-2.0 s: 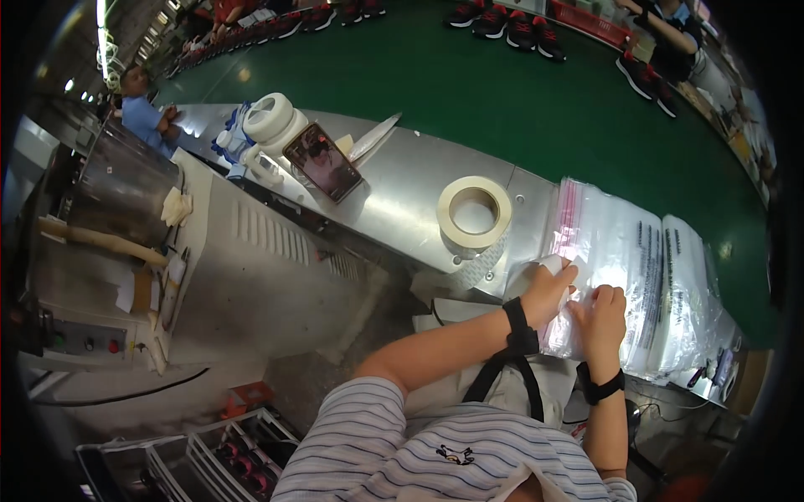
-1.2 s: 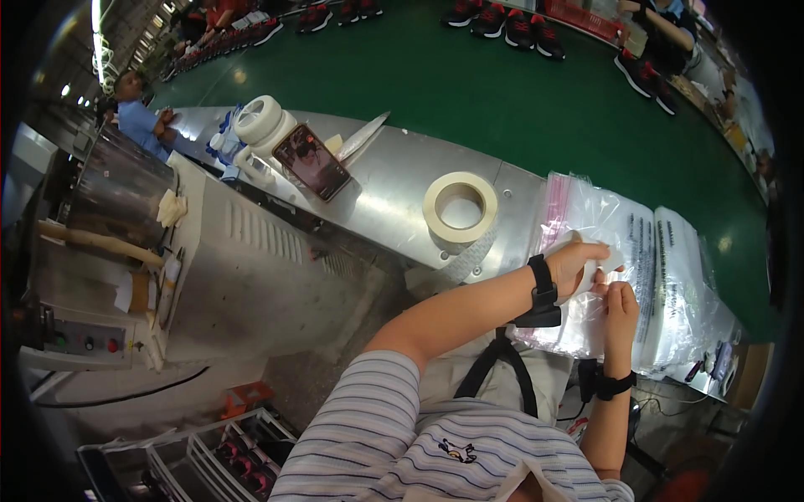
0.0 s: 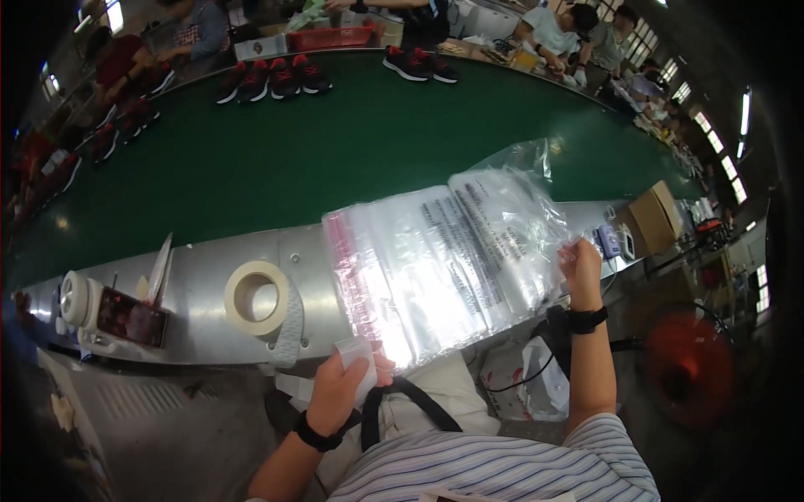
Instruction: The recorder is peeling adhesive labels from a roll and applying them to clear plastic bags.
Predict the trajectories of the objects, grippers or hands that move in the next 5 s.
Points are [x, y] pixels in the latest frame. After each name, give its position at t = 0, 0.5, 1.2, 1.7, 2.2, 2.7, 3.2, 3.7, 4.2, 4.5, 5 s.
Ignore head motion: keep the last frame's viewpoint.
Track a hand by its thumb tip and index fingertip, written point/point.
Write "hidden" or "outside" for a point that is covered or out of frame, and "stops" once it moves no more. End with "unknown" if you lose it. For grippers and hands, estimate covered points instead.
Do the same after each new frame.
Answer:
white label strip: [357, 359] [382, 355] [389, 344] [367, 295] [373, 283] [396, 264] [341, 333] [382, 340] [389, 350] [381, 358] [357, 303]
clear plastic zip bag: [518, 213] [515, 231] [515, 231] [515, 231] [515, 231] [515, 231] hidden hidden hidden hidden hidden
clear plastic zip bag: [412, 276] [412, 276] [412, 276] [412, 276] [413, 267] [413, 264] [432, 267] [517, 231] stops
left hand: [363, 360]/[376, 347] [394, 367]/[402, 358] [404, 364]/[413, 357] [370, 292]/[377, 288] [370, 281]/[389, 282] [429, 260]/[429, 274] [352, 337]/[366, 323] [397, 355]/[408, 346] [400, 359]/[395, 363] [407, 364]/[421, 367] [373, 289]/[380, 288]
right hand: [577, 239]/[571, 242] [413, 363]/[409, 345] [418, 333]/[419, 337] [409, 303]/[423, 286] [427, 290]/[432, 291] [444, 284]/[442, 278] [487, 245]/[475, 258] [496, 302]/[498, 295] [406, 353]/[399, 346] [408, 353]/[407, 352] [407, 306]/[419, 294]

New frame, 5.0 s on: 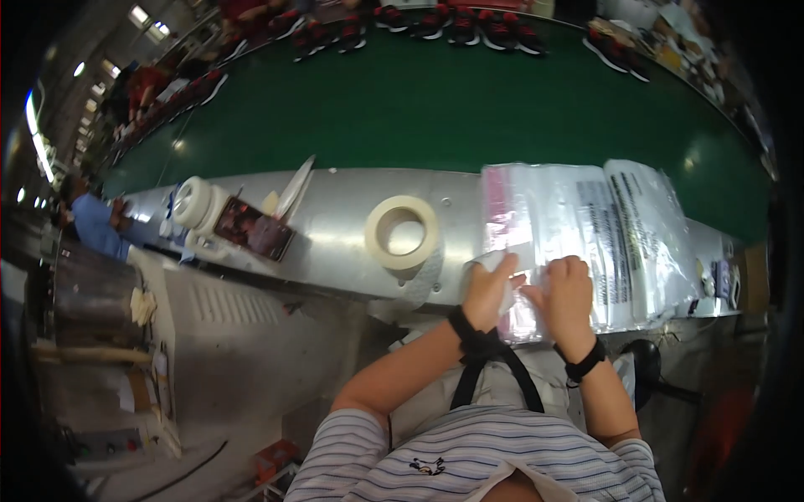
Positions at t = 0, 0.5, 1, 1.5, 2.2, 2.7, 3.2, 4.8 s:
white label strip: [495, 265] [496, 263] [506, 255] [499, 259] [492, 244] [489, 244] [486, 246] [487, 260]
left hand: [515, 255]/[520, 256] [496, 252]/[506, 253] [499, 242]/[513, 251] [495, 240]/[511, 252] [483, 235]/[505, 247] [482, 240]/[501, 251] [478, 240]/[502, 254] [477, 249]/[501, 266]
right hand: [539, 281]/[555, 273] [540, 274]/[551, 269] [539, 267]/[548, 267] [537, 260]/[546, 262] [533, 275]/[537, 272] [521, 276]/[543, 268] [540, 265]/[548, 266] [525, 268]/[539, 266]

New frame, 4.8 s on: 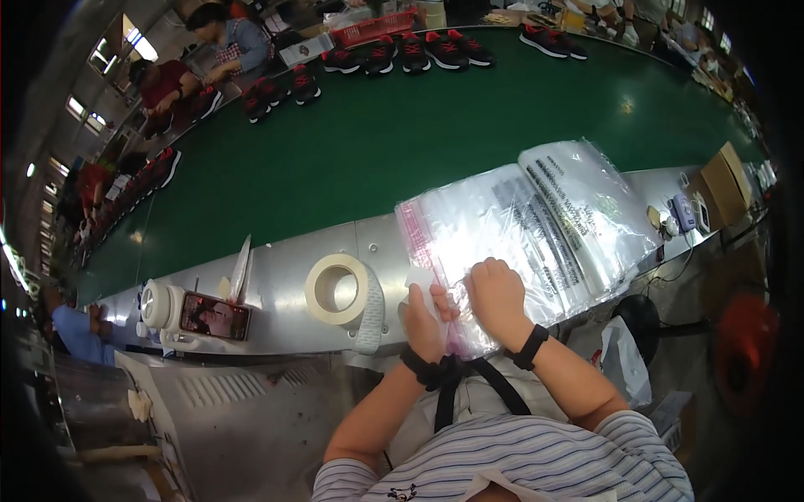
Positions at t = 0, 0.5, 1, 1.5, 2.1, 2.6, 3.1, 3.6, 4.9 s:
white label strip: [422, 291] [427, 297] [448, 276] [442, 287] [424, 318] [405, 351] [442, 353] [442, 347] [434, 331]
clear plastic zip bag: [484, 251] [484, 251] [493, 251] [480, 251] [479, 255] [588, 217] [575, 212] [572, 204] [585, 209]
left hand: [410, 285]/[438, 292] [404, 275]/[439, 283] [436, 266]/[470, 263] [440, 286]/[462, 285] [429, 307]/[437, 309] [390, 327]/[419, 315] [434, 316]/[466, 307] [435, 304]/[457, 299] [429, 313]/[443, 304]
right hand: [463, 286]/[475, 281] [474, 285]/[477, 287] [515, 260]/[507, 267] [485, 274]/[488, 268] [455, 317]/[443, 294] [649, 236]/[650, 232] [651, 234]/[625, 253] [660, 198]/[632, 210] [624, 214]/[618, 204]

